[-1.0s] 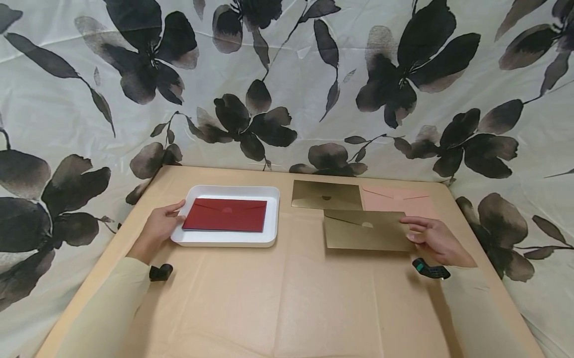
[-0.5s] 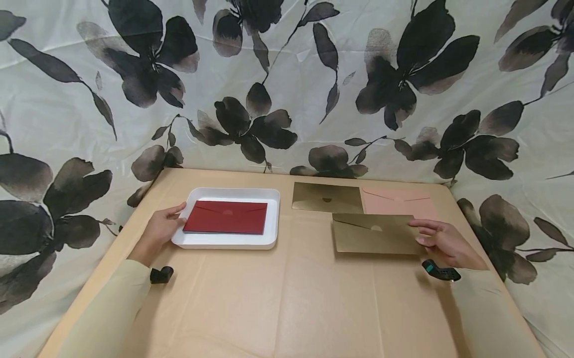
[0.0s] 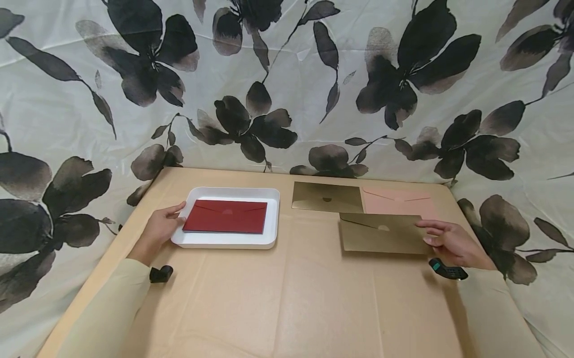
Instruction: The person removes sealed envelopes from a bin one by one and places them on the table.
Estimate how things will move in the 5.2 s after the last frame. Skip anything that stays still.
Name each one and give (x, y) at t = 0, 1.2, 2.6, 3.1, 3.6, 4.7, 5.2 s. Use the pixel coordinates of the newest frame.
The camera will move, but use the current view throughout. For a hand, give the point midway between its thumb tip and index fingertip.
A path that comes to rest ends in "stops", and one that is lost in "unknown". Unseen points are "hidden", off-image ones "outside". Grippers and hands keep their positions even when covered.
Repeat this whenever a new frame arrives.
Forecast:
gold envelope: (383, 234) (397, 235) hidden hidden hidden (409, 236) (409, 236)
right hand: (420, 232) (434, 234) unknown

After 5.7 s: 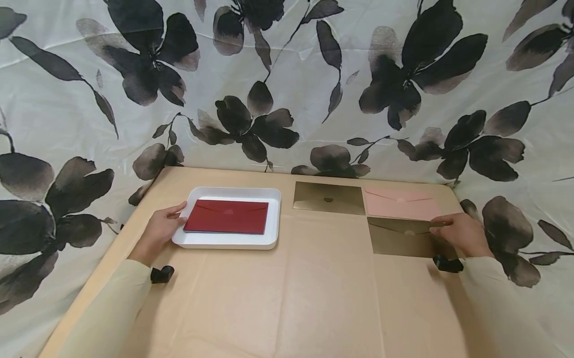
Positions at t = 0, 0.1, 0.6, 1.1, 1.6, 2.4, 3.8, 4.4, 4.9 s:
red envelope: (228, 217) (228, 217) (228, 217) (228, 217) (228, 217) (228, 217) (229, 205) (245, 207) (260, 209)
right hand: (434, 227) (426, 223) (390, 214) (360, 211) (324, 212) (268, 211) (258, 201) (278, 201) (294, 206)

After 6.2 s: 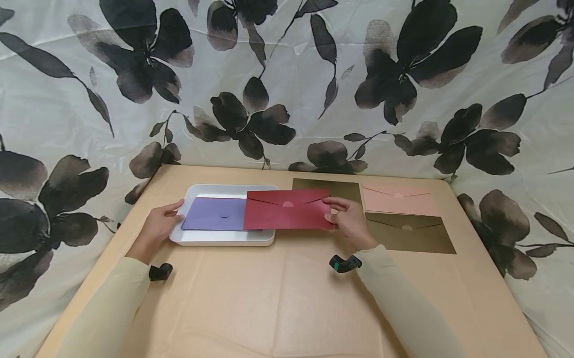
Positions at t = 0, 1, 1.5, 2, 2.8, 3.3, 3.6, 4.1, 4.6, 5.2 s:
red envelope: (288, 210) (307, 213) (316, 215) (318, 218) (319, 222) (318, 223) (317, 223) (316, 223) (315, 223) (305, 225)
right hand: (323, 208) (343, 213) (353, 216) (357, 218) (358, 226) (357, 227) (358, 227) (359, 228) (360, 229) (351, 223)

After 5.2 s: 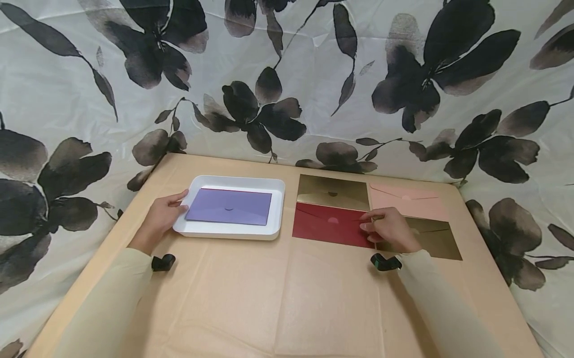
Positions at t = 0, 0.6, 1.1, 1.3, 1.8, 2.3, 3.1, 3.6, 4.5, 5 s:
purple envelope: (230, 207) (230, 207) (230, 207) (230, 207) (230, 207) (228, 205) (228, 205) (228, 199) (244, 201) (263, 204)
right hand: (359, 224) (325, 209) (290, 206) (275, 205) (255, 196) (260, 192) (258, 192) (253, 194) (276, 197) (297, 199)

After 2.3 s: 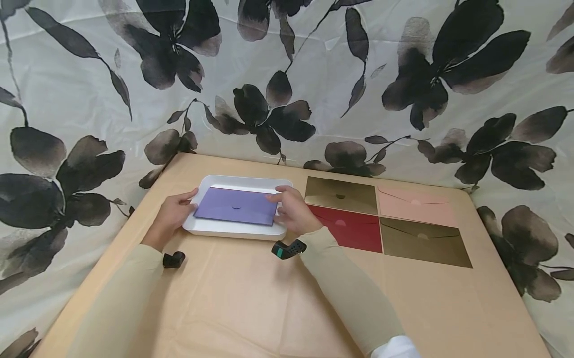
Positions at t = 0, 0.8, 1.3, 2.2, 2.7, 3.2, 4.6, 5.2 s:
purple envelope: (237, 206) (236, 205) (236, 200) (252, 202) (271, 205) (293, 213) (350, 232) (369, 235)
right hand: (269, 193) (266, 193) (262, 196) (284, 198) (306, 201) (330, 210) (391, 231) (410, 235)

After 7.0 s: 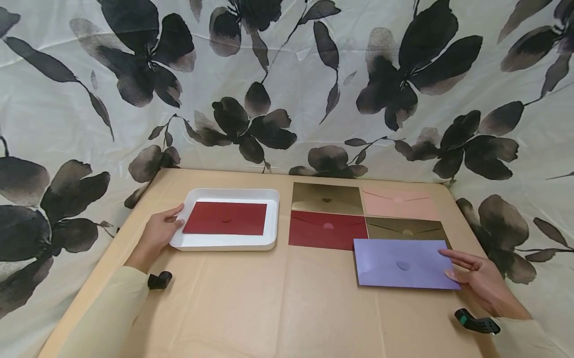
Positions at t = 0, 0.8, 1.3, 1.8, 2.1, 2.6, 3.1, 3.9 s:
purple envelope: (404, 264) (416, 276) (424, 280) stops
right hand: (439, 260) (451, 270) (460, 276) (461, 279) (462, 281) (464, 282) (464, 279) (459, 280)

